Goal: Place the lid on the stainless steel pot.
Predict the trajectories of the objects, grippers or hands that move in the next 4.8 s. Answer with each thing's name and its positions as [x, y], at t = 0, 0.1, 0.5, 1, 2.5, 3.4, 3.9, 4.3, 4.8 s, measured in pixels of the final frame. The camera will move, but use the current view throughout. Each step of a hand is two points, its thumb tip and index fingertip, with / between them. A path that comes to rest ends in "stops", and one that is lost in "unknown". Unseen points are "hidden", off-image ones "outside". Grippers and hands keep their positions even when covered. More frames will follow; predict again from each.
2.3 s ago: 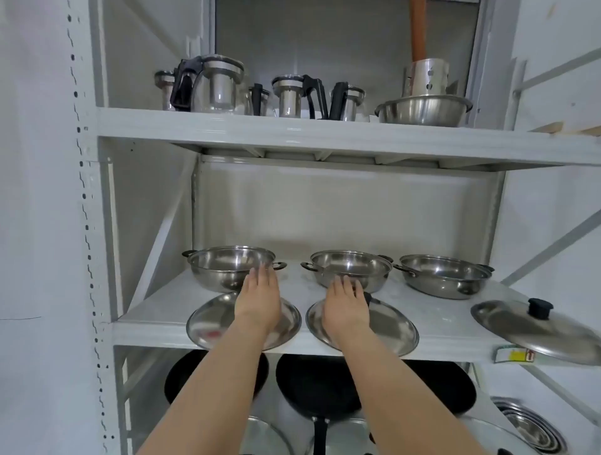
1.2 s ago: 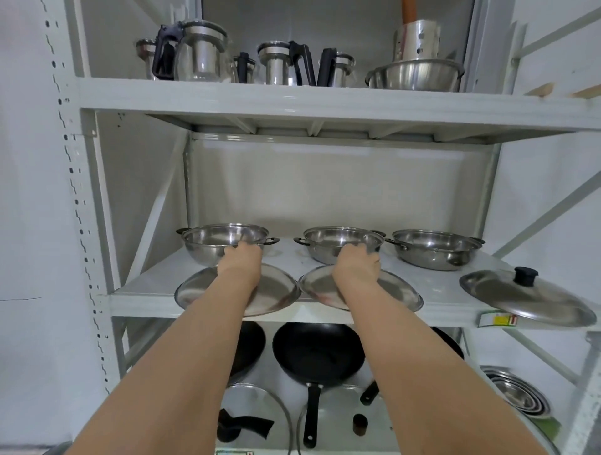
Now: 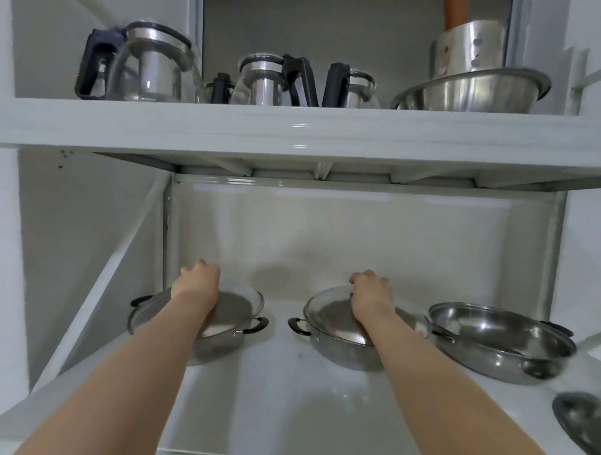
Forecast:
stainless steel lid with black knob: [580, 420] [580, 420] [580, 420] [580, 420] [580, 420] [580, 420] [580, 420] outside outside
left hand: [201, 280]/[207, 276] [204, 280]/[210, 276] [193, 287]/[200, 283] [198, 287]/[206, 285] [200, 293]/[205, 292] [428, 303]/[425, 293] [459, 336]/[453, 331] [458, 340]/[450, 335] [442, 330]/[437, 322]
right hand: [364, 291]/[355, 280] [359, 290]/[352, 279] [356, 291]/[350, 283] [356, 292]/[350, 285] [357, 294]/[352, 290] [500, 300]/[507, 304] outside outside outside

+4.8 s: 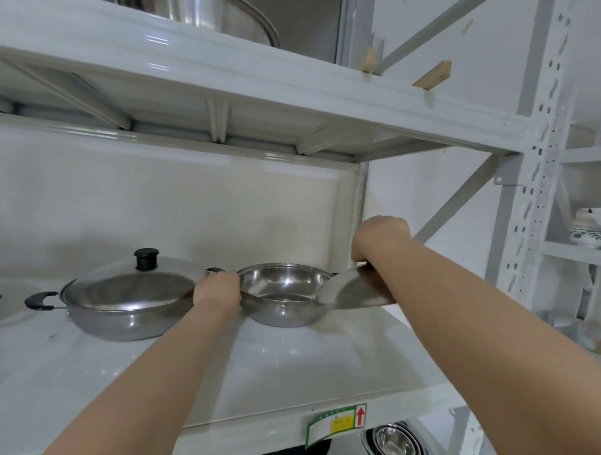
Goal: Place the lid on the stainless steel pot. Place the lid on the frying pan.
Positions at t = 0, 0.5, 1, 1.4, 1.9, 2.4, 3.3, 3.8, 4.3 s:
stainless steel lid with black knob: [368, 286] [294, 267] [289, 282] [291, 283] [289, 271] [289, 271] [289, 271] hidden hidden
left hand: [226, 287]/[229, 280] [218, 280]/[222, 274] [219, 277]/[224, 272] [224, 281]/[225, 275] [218, 280]/[217, 268] [124, 306]/[129, 288] outside outside outside
right hand: [372, 250]/[370, 250] [290, 238]/[296, 238] [287, 254]/[291, 252] [285, 253]/[289, 252] [256, 259]/[263, 250] [153, 280]/[155, 278] outside outside outside

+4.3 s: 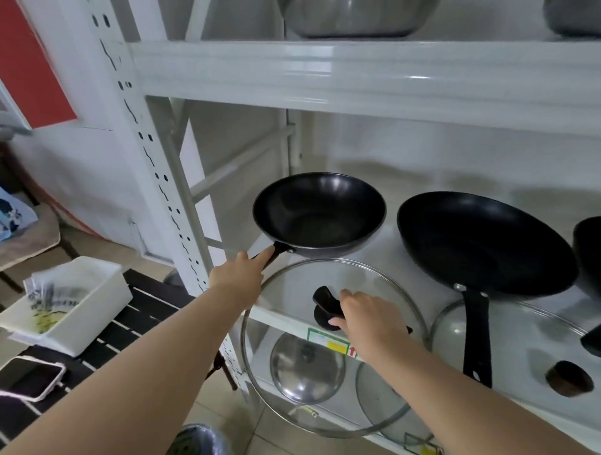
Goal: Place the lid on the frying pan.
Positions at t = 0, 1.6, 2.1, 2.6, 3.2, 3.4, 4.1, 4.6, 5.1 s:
glass lid with black handle: [333, 345] [335, 236] [326, 221] [319, 210] stops
glass lid with brown wooden knob: [545, 380] [545, 380] [545, 380] [545, 380] [545, 380] [545, 380] [545, 380] outside outside
left hand: [258, 269]/[272, 239] [270, 244]/[265, 279] [267, 269]/[258, 270] [266, 265]/[265, 264] [346, 235]/[344, 238] [445, 262]/[433, 279] [479, 327]/[488, 334] [468, 332]/[466, 322] [454, 332]/[447, 314]
right hand: [328, 308]/[346, 304] [343, 209]/[355, 210] unknown

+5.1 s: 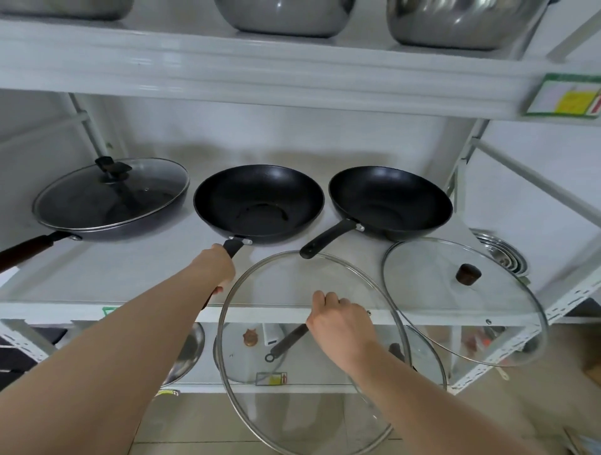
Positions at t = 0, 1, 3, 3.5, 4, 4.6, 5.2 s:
glass lid with brown wooden knob: [315, 355] [369, 351] hidden hidden [270, 219] [261, 209] [258, 206]
black frying pan with long black handle: [259, 203] [257, 212] hidden hidden [259, 218] stops
left hand: [216, 270]/[217, 258] [219, 293]/[218, 289] unknown
right hand: [340, 319]/[329, 324] [423, 362]/[421, 348] unknown

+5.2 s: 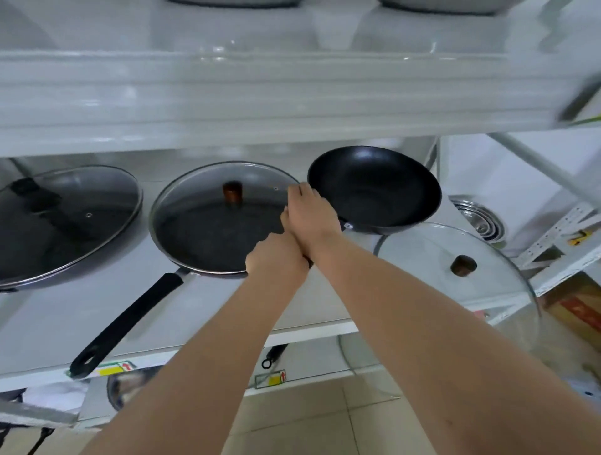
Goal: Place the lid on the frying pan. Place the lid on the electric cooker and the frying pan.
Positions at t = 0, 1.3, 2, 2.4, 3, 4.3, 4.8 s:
glass lid with dark wooden knob: [457, 281] [466, 301] [502, 310] [492, 265] [407, 201] [382, 191] [377, 214]
left hand: [292, 257]/[286, 257] [325, 259]/[323, 239] [332, 260]/[327, 239] [338, 254]/[330, 242] [344, 248]/[341, 245] [343, 248]/[338, 246] [260, 290]/[256, 288]
right hand: [292, 204]/[293, 191] [457, 267]/[471, 269] [491, 262]/[510, 266] [484, 216]/[499, 219] [390, 172]/[408, 165] [368, 171]/[385, 156] [232, 264]/[240, 273]

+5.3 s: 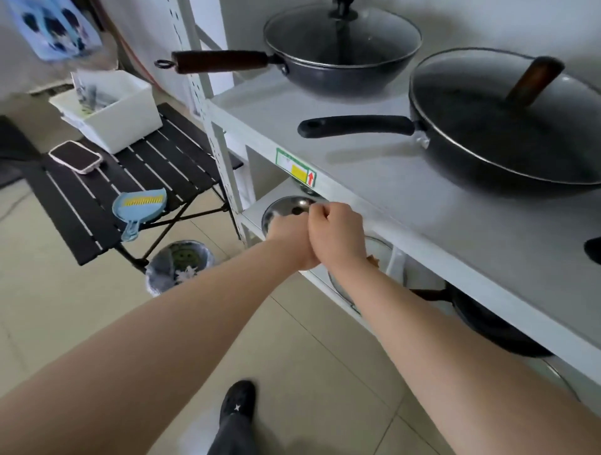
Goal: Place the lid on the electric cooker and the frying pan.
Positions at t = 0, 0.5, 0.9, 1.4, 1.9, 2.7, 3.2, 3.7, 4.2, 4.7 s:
small steel lid with black knob: [289, 216] [289, 216] [289, 216] [293, 227] [278, 226] [316, 167] [317, 171] stops
glass lid with crown-shaped knob: [366, 267] [366, 267] [366, 267] [360, 275] [349, 275] [385, 216] [400, 209] [408, 209] [407, 209] [403, 209]
left hand: [312, 240]/[313, 230] [272, 258]/[276, 259] [289, 238]/[290, 236] [299, 213]/[297, 208] [295, 209]/[279, 209] [332, 145]/[325, 137] [331, 153]/[328, 146] [330, 152]/[328, 148] [328, 152]/[327, 151] [339, 157]/[339, 151]
right hand: [322, 204]/[320, 227] [284, 235]/[284, 252] [341, 249]/[354, 245] [365, 268]/[374, 262] [357, 253]/[363, 259] [396, 194]/[406, 202] [408, 191]/[418, 194] [417, 191]/[425, 192] [412, 194]/[425, 189] [429, 219]/[437, 229]

